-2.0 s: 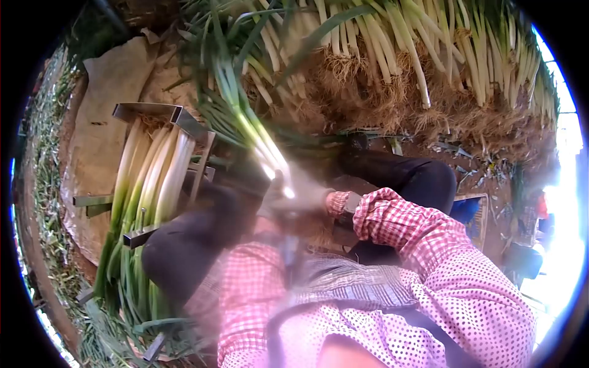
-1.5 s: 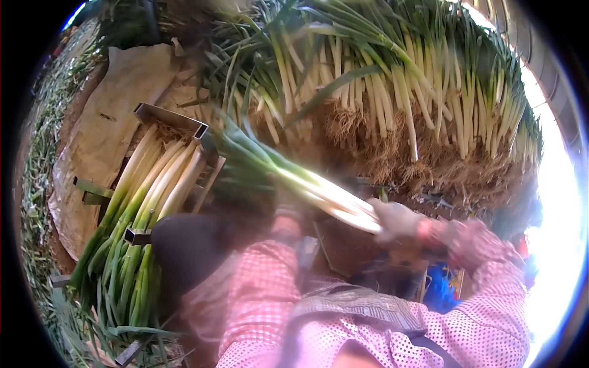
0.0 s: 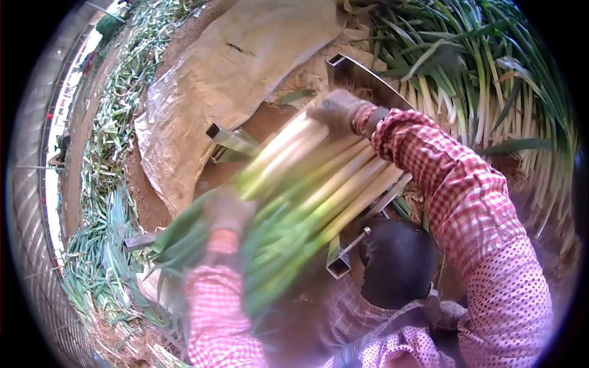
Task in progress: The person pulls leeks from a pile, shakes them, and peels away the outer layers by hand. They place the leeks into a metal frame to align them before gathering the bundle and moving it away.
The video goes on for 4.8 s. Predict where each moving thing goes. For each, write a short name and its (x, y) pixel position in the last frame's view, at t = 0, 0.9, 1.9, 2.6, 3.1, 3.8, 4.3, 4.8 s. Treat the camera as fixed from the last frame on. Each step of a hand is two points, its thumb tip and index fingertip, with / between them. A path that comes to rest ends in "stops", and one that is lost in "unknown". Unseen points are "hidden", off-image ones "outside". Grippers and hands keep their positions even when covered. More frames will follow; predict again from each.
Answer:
bunch of leeks: (253, 175) (272, 159) (253, 175) (262, 171) (271, 162) hidden hidden hidden
left hand: (258, 198)/(239, 188) (282, 175)/(252, 177) (245, 305)/(236, 299) (263, 203)/(246, 182) (253, 192)/(246, 184) (371, 153)/(365, 138) (536, 207)/(530, 205) (568, 204)/(564, 207)
right hand: (328, 127)/(318, 117) (324, 151)/(316, 121) (324, 147)/(316, 116) (324, 147)/(317, 117) (359, 185)/(355, 164) (545, 202)/(552, 189) (567, 194)/(569, 189) unknown

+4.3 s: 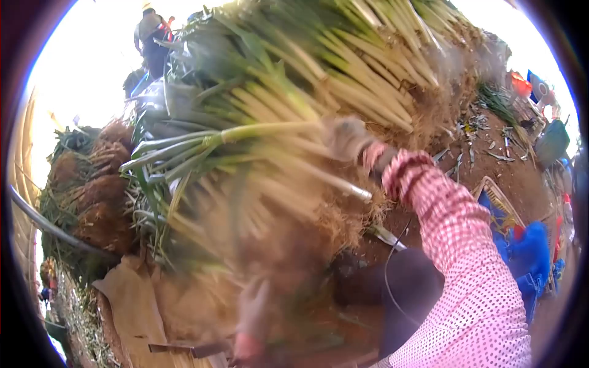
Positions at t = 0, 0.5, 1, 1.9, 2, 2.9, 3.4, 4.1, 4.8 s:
small bunch of leeks: hidden (243, 131) (183, 235) (251, 322) (253, 337) outside hidden outside hidden
single long leek: hidden hidden hidden hidden hidden (299, 286) (299, 286) (306, 284) (313, 282)
left hand: (267, 281)/(273, 276) (266, 219)/(274, 225) (248, 281)/(253, 278) (293, 337)/(296, 334) (295, 346)/(299, 342) (263, 352)/(276, 326) unknown
right hand: (308, 142)/(309, 126) (316, 82)/(320, 75) (316, 125)/(314, 114) (321, 365)/(323, 349) outside/(316, 355) outside outside (181, 355)/(176, 350) (321, 274)/(317, 266)

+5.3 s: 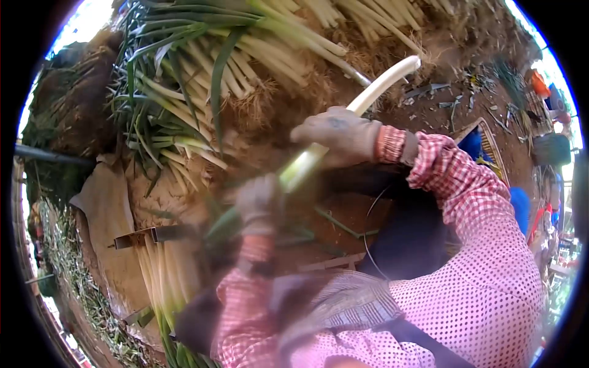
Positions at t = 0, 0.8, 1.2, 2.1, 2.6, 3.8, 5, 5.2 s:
single long leek: (308, 161) (134, 286) (112, 339) hidden (67, 295) (154, 320) hidden hidden
left hand: (281, 188)/(272, 182) (144, 330)/(137, 313) outside unknown
right hand: (318, 156)/(309, 148) (200, 214)/(159, 187) (219, 120)/(218, 120) (105, 322)/(106, 308) (199, 190)/(207, 172) (137, 264)/(132, 263) (293, 40)/(298, 24) (312, 64)/(315, 57)

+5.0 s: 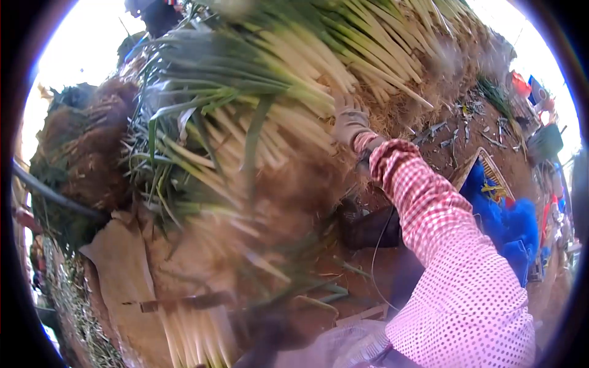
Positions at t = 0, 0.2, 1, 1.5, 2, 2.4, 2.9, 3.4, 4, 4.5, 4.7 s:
pair of leeks: (290, 92) (296, 97) (255, 291) (254, 283) (234, 292) (173, 314) (178, 325) (183, 324) (177, 337) (185, 320) (191, 316)
left hand: outside/(194, 367) (266, 287)/(267, 281) (269, 290)/(271, 294) (285, 286)/(291, 279) (241, 278)/(243, 271) (195, 308)/(197, 301) (192, 310)/(194, 312) (199, 309)/(192, 311) (193, 310)/(183, 313) (201, 307)/(192, 305) (207, 302)/(197, 300)
right hand: (329, 112)/(333, 97) (347, 136)/(347, 127) (303, 274)/(304, 265) (308, 308)/(308, 291) (346, 299)/(347, 295) (301, 328)/(298, 321) (293, 345)/(289, 342) (296, 350)/(291, 344) outside (338, 361)/(297, 312) outside/(296, 336)

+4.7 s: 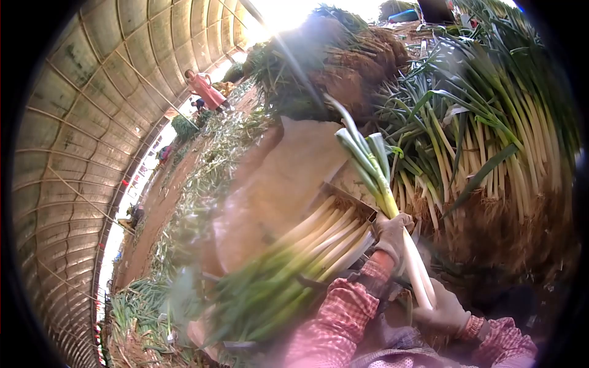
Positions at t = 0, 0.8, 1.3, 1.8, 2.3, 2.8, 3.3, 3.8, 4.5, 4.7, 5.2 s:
pair of leeks: (391, 210) (377, 211) (376, 208) (380, 208) (385, 209) (386, 210) (387, 210) (388, 209) (386, 209) (404, 220) (232, 254)
left hand: (407, 213)/(396, 209) (393, 209)/(386, 210) (392, 210)/(384, 209) (393, 211)/(387, 211) (398, 212)/(389, 210) (399, 213)/(389, 209) (401, 215)/(392, 211) (400, 213)/(395, 212) (399, 217)/(391, 215) (408, 225)/(394, 223) (236, 244)/(240, 237)
right hand: (414, 312)/(425, 280) (435, 287)/(442, 285) (432, 294)/(440, 291) (427, 307)/(436, 306) (423, 323)/(437, 313) (422, 325)/(436, 315) (422, 325)/(433, 316) (421, 326)/(431, 317) (436, 304)/(450, 272) (403, 313)/(411, 287) (308, 241)/(303, 233)

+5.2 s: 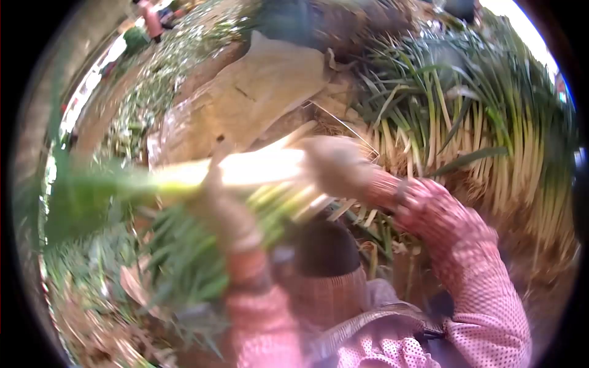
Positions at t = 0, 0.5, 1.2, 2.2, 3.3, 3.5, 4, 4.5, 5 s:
pair of leeks: (189, 179) (237, 176) (232, 181) (222, 186) (243, 181) hidden hidden hidden hidden
single leek: hidden hidden hidden hidden hidden hidden hidden (500, 119) (468, 157)
left hand: (214, 162)/(217, 149) (235, 196)/(227, 183) (240, 206)/(236, 187) (159, 242)/(158, 243) (215, 185)/(214, 195) (214, 167)/(208, 174) (444, 212)/(439, 208) (485, 167)/(481, 172) (450, 236)/(447, 237)
right hand: (317, 170)/(310, 157) (304, 145)/(303, 140) (302, 151)/(306, 138) (304, 148)/(311, 137) (363, 205)/(362, 194) (433, 252)/(434, 247) (514, 175)/(519, 170) (519, 155)/(522, 159) (492, 124)/(478, 127)

